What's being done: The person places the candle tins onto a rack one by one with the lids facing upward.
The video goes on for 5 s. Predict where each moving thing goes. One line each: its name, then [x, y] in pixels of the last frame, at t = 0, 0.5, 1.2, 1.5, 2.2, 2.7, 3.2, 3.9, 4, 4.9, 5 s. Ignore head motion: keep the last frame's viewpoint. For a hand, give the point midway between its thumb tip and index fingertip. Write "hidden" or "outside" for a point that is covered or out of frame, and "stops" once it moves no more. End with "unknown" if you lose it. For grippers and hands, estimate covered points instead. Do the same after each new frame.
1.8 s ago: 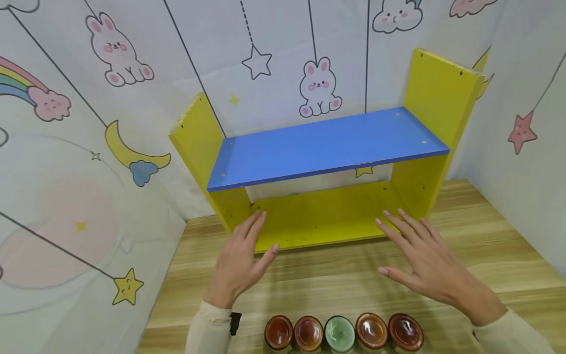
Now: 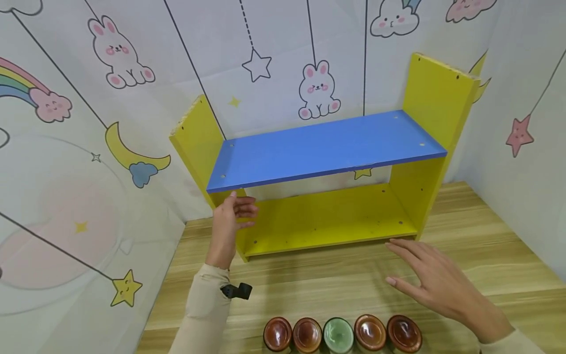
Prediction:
left hand: [241, 195] [237, 190] [230, 184] [226, 180] stops
right hand: [380, 260] [385, 265] [389, 270] [390, 272] [393, 276] [397, 280] [399, 285] [396, 301] [396, 303] [395, 326] [395, 328]

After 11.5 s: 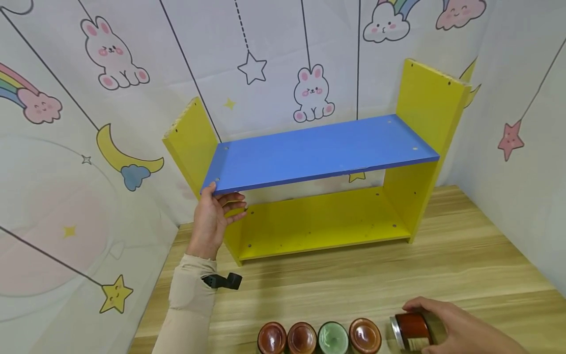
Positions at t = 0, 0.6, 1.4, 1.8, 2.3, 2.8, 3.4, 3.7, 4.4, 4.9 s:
right hand: [404, 324] [403, 323] [403, 324] [404, 326] [402, 325] [401, 325] [398, 324] [393, 324] stops

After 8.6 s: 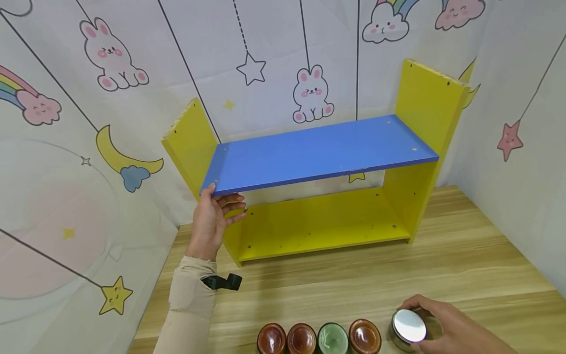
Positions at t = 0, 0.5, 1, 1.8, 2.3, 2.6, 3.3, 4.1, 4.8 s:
amber candle jar with silver lid: [408, 328] [408, 328] [408, 322] [405, 305] [402, 293] [400, 285] [399, 273] [401, 243] [401, 223]
right hand: [397, 323] [398, 322] [399, 313] [397, 295] [394, 283] [393, 277] [391, 263] [395, 233] [397, 214]

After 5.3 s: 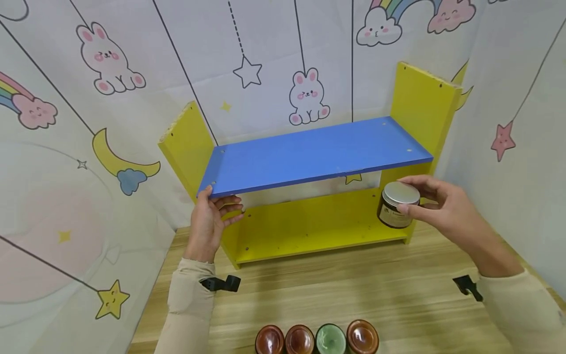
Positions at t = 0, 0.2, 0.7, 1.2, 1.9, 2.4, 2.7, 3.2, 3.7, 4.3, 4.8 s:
amber candle jar with silver lid: [398, 205] [398, 198] [396, 182] [393, 172] [392, 162] [390, 156] [388, 154] [386, 150] [384, 146] [381, 144] [380, 141]
right hand: [392, 195] [392, 188] [391, 173] [387, 162] [386, 151] [385, 146] [382, 144] [380, 141] [378, 137] [375, 133] [372, 128]

